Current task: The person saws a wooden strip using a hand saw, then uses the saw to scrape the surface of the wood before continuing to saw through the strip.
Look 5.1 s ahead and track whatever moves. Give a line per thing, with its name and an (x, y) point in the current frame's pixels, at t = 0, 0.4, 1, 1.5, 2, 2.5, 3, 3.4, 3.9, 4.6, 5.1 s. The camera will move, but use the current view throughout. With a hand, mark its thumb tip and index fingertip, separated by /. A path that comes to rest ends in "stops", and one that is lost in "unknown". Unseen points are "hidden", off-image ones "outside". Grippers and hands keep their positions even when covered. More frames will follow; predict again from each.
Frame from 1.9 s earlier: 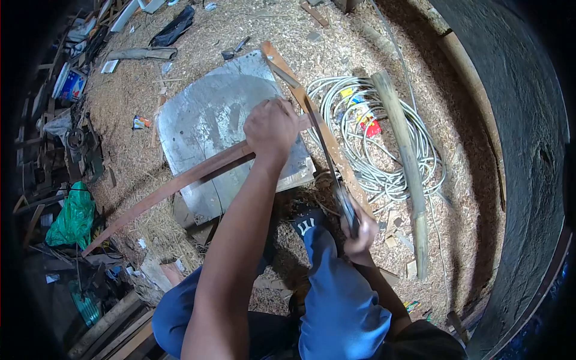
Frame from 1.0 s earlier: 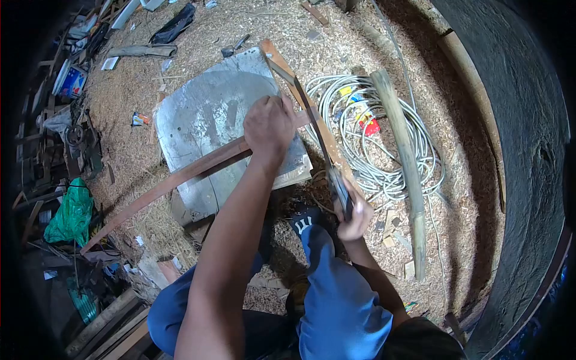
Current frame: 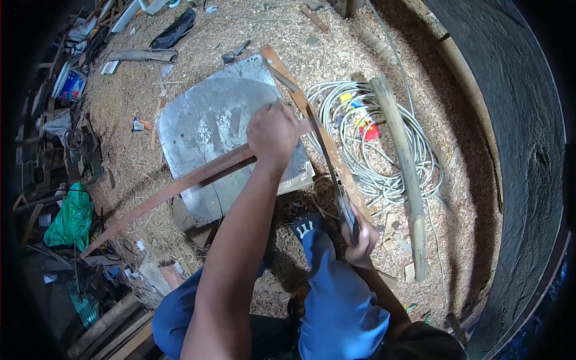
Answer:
hand saw: (332, 173) (334, 176) (330, 166) (328, 156) (329, 160) (333, 172) (335, 178) (335, 179) (331, 171) stops
right hand: (366, 224)/(351, 197) (368, 227)/(352, 202) (362, 213)/(348, 188) (361, 201)/(347, 178) (363, 208)/(349, 185) (367, 221)/(351, 196) (367, 228)/(351, 204) (367, 229)/(352, 204) (364, 220)/(348, 196) (373, 227)/(348, 200) (375, 228)/(349, 200)

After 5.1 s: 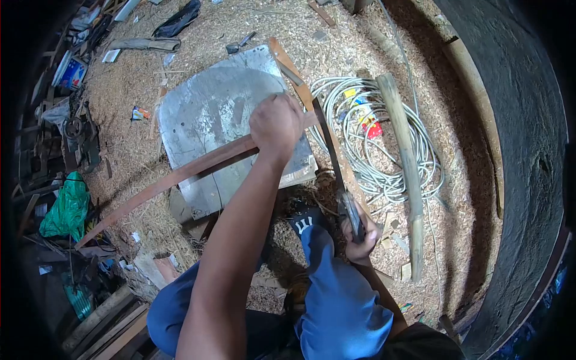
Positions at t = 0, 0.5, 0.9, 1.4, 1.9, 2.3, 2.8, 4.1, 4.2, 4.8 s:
hand saw: (337, 169) (334, 160) (336, 163) (332, 148) (333, 149) (332, 148) (336, 162) (338, 174) (336, 170) (331, 147)
right hand: (378, 226)/(352, 196) (372, 212)/(351, 184) (374, 215)/(351, 189) (369, 198)/(350, 171) (370, 201)/(351, 174) (367, 201)/(351, 173) (371, 214)/(353, 186) (371, 227)/(355, 198) (369, 221)/(352, 194) (365, 197)/(349, 170)

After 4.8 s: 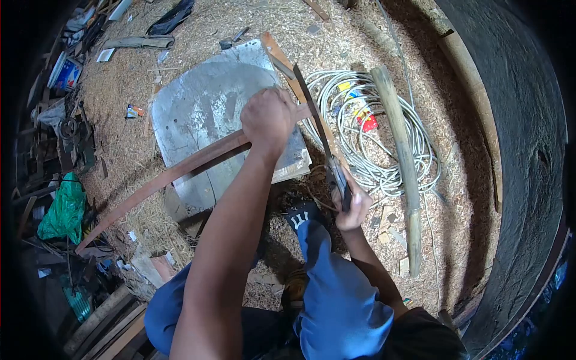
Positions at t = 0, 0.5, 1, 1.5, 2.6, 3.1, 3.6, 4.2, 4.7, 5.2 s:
hand saw: (324, 139) (329, 159) (332, 167) (330, 162) (329, 159) (334, 169) (329, 160) (325, 136) (334, 154) (332, 156)
right hand: (360, 190)/(344, 163) (366, 214)/(348, 184) (367, 221)/(348, 194) (364, 217)/(348, 188) (364, 211)/(348, 183) (368, 223)/(350, 194) (364, 210)/(346, 184) (365, 184)/(348, 158) (374, 211)/(353, 181) (369, 210)/(351, 183)

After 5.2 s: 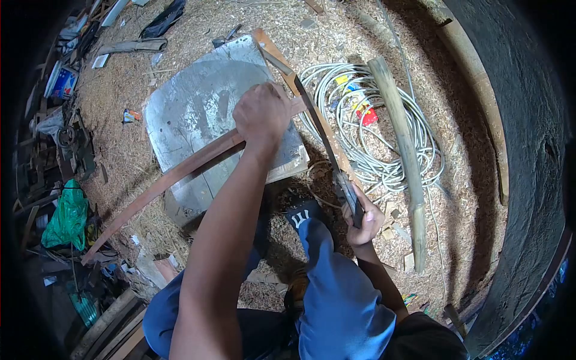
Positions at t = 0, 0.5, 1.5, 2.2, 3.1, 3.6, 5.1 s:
hand saw: (330, 153) (324, 156) (323, 144) (325, 160) (323, 143) stops
right hand: (371, 208)/(351, 180) (349, 211)/(343, 188) (346, 192)/(342, 168) (350, 209)/(345, 184) (346, 193)/(343, 168) (346, 188)/(342, 163) (350, 186)/(344, 165)

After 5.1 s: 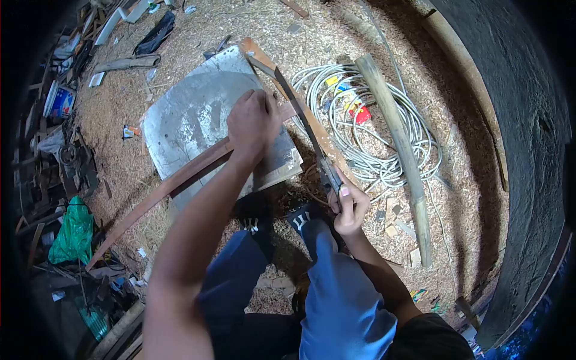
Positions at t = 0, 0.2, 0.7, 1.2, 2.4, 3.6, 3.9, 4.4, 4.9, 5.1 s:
hand saw: (314, 141) (312, 141) (310, 142) (309, 146) (310, 140) (311, 139) (319, 167) (312, 145) (312, 143) (324, 171)
long reddish wooden strip: (194, 167) (191, 168) (184, 176) (180, 183) (177, 175) (179, 171) stops
left hand: (270, 93)/(266, 102) (281, 107)/(270, 102) (281, 120)/(275, 106) (278, 122)/(275, 106) (281, 123)/(282, 115) stops
right hand: (344, 184)/(337, 163) (341, 185)/(334, 165) (336, 188)/(330, 166) (334, 189)/(330, 166) (339, 193)/(334, 170) (340, 188)/(334, 166) (346, 216)/(340, 193) (340, 191)/(334, 168) (341, 190)/(334, 167) (352, 221)/(346, 197)

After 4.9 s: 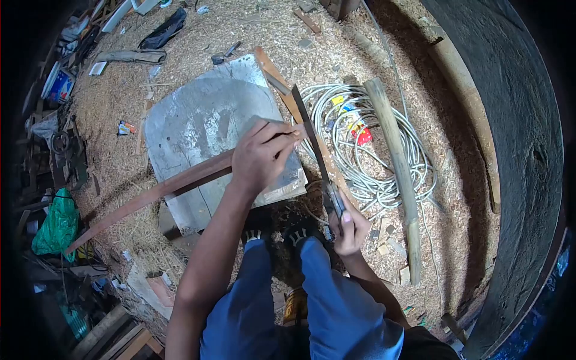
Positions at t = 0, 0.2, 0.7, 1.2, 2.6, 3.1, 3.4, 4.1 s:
hand saw: (321, 162) (330, 191) (325, 180) (321, 161) (325, 178) (330, 193) (321, 162) (323, 170)
right hand: (348, 210)/(341, 187) (355, 241)/(350, 217) (349, 230)/(344, 207) (348, 209)/(341, 186) (366, 236)/(341, 203) (368, 250)/(346, 217) (363, 223)/(341, 191) (362, 225)/(343, 193)

